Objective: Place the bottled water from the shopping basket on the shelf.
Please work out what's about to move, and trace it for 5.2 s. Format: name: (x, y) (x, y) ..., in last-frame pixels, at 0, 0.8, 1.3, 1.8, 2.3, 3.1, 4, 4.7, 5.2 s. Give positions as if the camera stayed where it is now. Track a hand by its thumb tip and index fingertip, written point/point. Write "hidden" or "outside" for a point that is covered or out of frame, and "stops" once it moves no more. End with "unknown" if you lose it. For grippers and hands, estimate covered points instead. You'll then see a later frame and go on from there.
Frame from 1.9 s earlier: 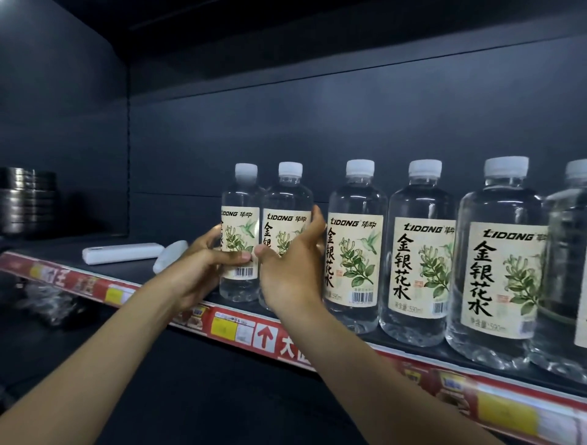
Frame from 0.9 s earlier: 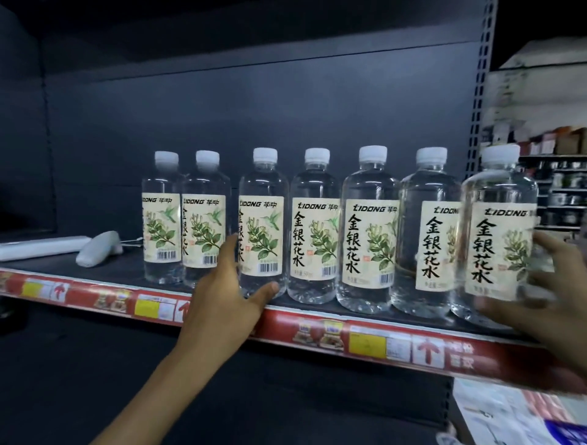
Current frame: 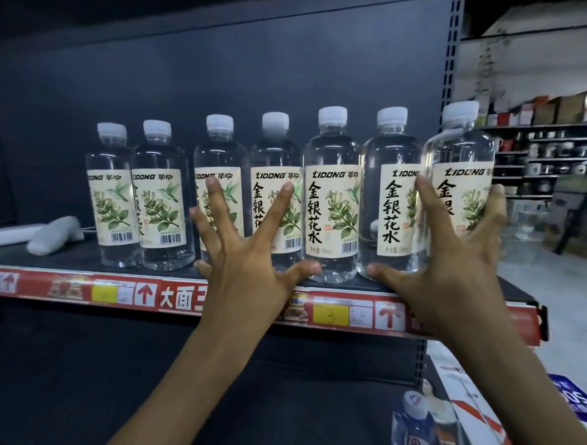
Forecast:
honeysuckle water bottle: (162, 197) (162, 197) (162, 197) (162, 197) (165, 199) (182, 196) stops
left hand: (331, 265)/(289, 182) (379, 259)/(416, 185) (297, 261)/(275, 184) (285, 251)/(274, 184) (188, 249)/(138, 203) (141, 244)/(102, 200) unknown
right hand: (364, 273)/(411, 174) (424, 254)/(463, 195) (313, 268)/(317, 176) (312, 261)/(308, 173) (228, 252)/(197, 189) (242, 246)/(197, 189) unknown

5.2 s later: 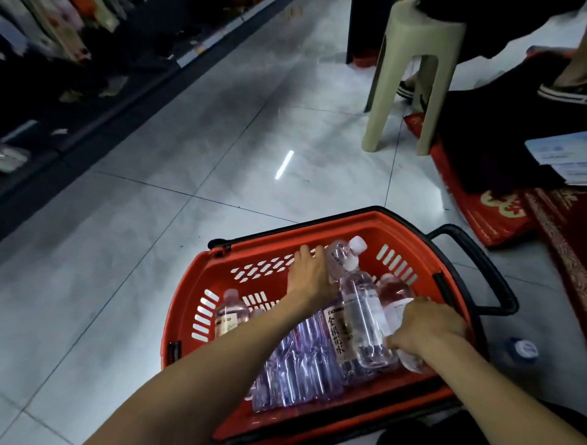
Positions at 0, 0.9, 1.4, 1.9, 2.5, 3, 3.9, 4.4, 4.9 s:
honeysuckle water bottle: (400, 317) (422, 297) hidden hidden hidden hidden hidden hidden hidden
left hand: (348, 285)/(322, 254) (357, 279)/(349, 246) unknown
right hand: (383, 338)/(417, 312) (424, 355)/(398, 304) unknown

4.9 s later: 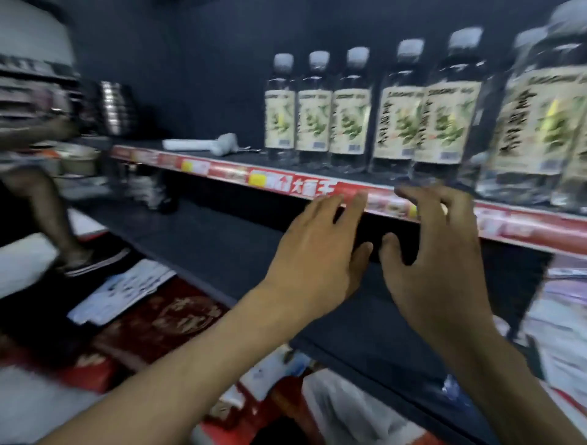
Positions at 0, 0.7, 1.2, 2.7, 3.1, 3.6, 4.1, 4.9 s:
honeysuckle water bottle: outside outside outside outside outside outside (338, 147) (380, 111)
honeysuckle water bottle: hidden outside outside outside outside (115, 312) (425, 161) (434, 111)
left hand: (370, 239)/(360, 185) outside outside outside outside outside/(61, 243) (352, 150)/(348, 106) (393, 95)/(377, 82)
right hand: (387, 234)/(399, 193) outside outside outside outside (92, 307)/(132, 261) (392, 128)/(449, 85) (408, 90)/(469, 53)

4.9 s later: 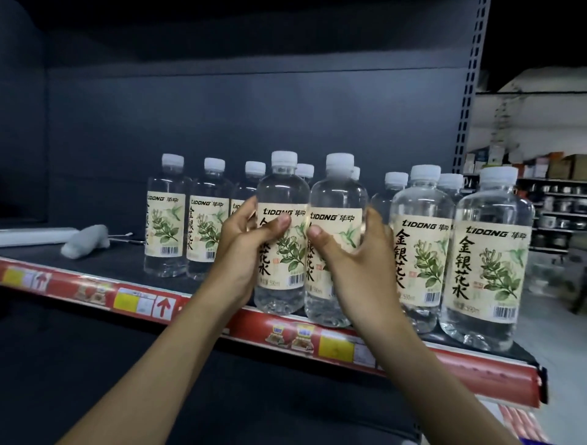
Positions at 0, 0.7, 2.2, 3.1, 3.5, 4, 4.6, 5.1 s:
left hand: (294, 222)/(276, 198) (293, 287)/(262, 223) (291, 284)/(273, 245) unknown
right hand: (308, 224)/(356, 190) (307, 296)/(362, 214) (323, 299)/(370, 229) unknown

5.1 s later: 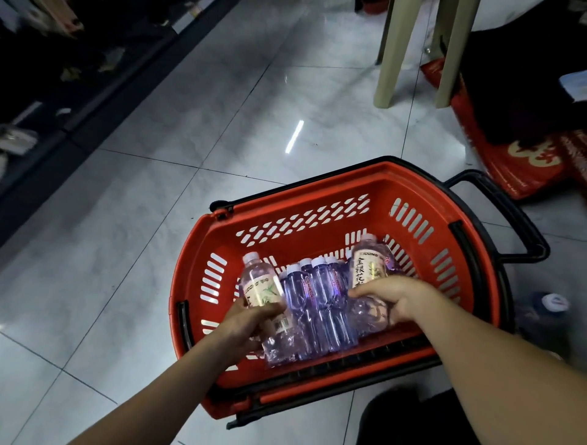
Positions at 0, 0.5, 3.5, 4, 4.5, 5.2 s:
honeysuckle water bottle: (270, 307) (385, 243) hidden hidden hidden hidden
honeysuckle water bottle: (369, 284) (507, 229) hidden hidden hidden hidden
left hand: (285, 311)/(269, 299) (411, 289)/(366, 215) unknown
right hand: (348, 305)/(360, 297) (452, 295)/(473, 233) unknown

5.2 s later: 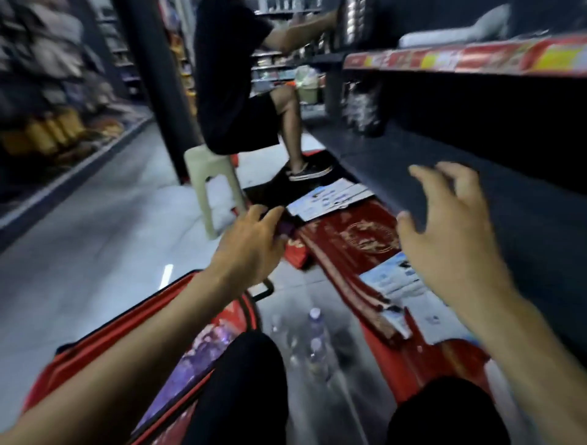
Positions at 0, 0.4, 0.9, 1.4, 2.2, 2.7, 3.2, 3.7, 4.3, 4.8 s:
purple Ganten water bottle: hidden hidden (149, 402) (154, 398) (154, 289) (397, 253) outside outside outside outside
purple Ganten water bottle: hidden hidden (162, 372) (182, 382) (171, 272) (454, 278) outside outside outside outside
left hand: (283, 236)/(279, 207) (161, 346)/(157, 340) (136, 407)/(135, 412) (166, 394)/(154, 402) (153, 293)/(163, 281) (400, 273)/(411, 236) outside outside outside outside
right hand: (403, 211)/(413, 167) (250, 295)/(240, 282) (155, 337)/(157, 338) (173, 405)/(194, 369) (159, 301)/(169, 281) (413, 297)/(438, 267) outside outside outside outside

